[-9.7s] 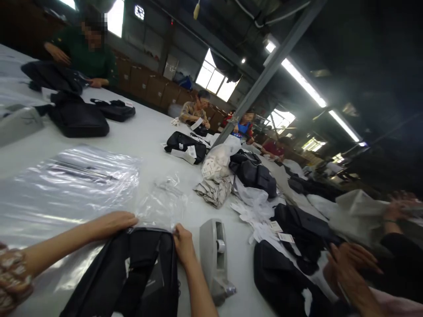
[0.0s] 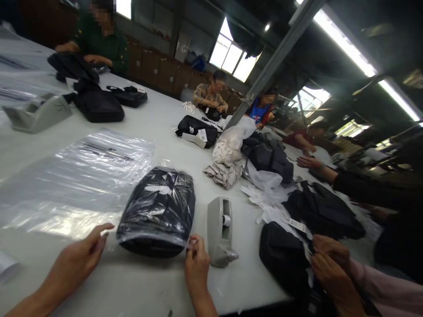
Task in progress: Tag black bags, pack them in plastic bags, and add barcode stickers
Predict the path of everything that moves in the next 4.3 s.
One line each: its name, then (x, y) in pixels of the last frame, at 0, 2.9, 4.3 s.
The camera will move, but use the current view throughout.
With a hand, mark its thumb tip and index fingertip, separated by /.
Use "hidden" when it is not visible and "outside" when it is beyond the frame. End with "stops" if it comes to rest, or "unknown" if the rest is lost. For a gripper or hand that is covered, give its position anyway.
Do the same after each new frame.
black zippered bag: (159, 211) outside outside
clear plastic bag: (159, 207) (124, 303) (117, 312)
left hand: (105, 243)/(109, 232) outside/(97, 284) (86, 275)/(85, 240)
right hand: (191, 251)/(188, 243) (182, 309)/outside (198, 305)/(200, 283)

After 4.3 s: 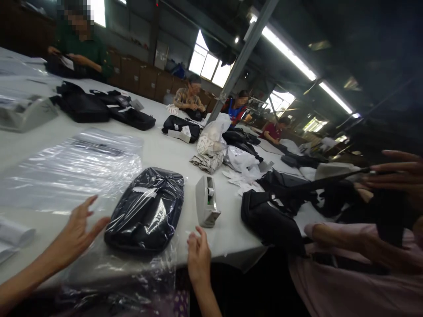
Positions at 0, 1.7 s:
right hand: (193, 239)/(194, 231) (197, 250)/(195, 237)

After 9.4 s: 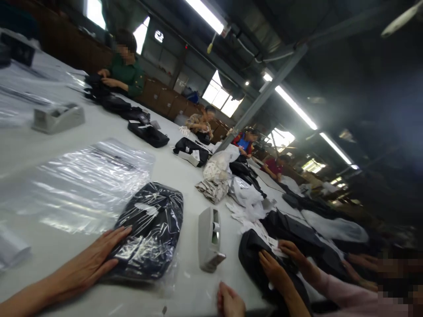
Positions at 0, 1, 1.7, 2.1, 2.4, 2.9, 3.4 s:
black zippered bag: (147, 232) (151, 227) (150, 228) (141, 227) (144, 231) (146, 220) (154, 212)
clear plastic bag: (147, 234) (151, 229) (150, 229) (141, 227) (144, 233) (146, 220) (152, 213)
white barcode sticker roll: (11, 247) (11, 247) (11, 247) (11, 247) (11, 247) (11, 247) (3, 248)
left hand: (114, 255)/(126, 229) (117, 253)/(129, 230) (129, 233)/(128, 231) (169, 254)/(174, 250) (121, 245)/(123, 222) (124, 254)/(124, 222) outside/(27, 205)

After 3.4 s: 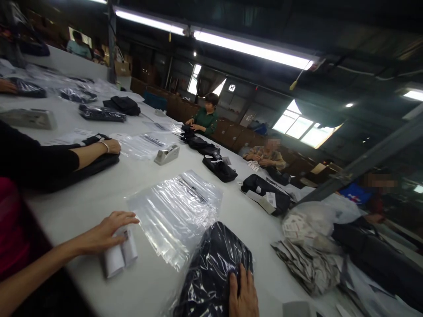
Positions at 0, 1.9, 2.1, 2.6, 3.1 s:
black zippered bag: (217, 273) outside stops
clear plastic bag: (215, 273) outside stops
white barcode sticker roll: (120, 254) outside outside outside outside
left hand: (126, 234)/(140, 225) outside outside outside outside

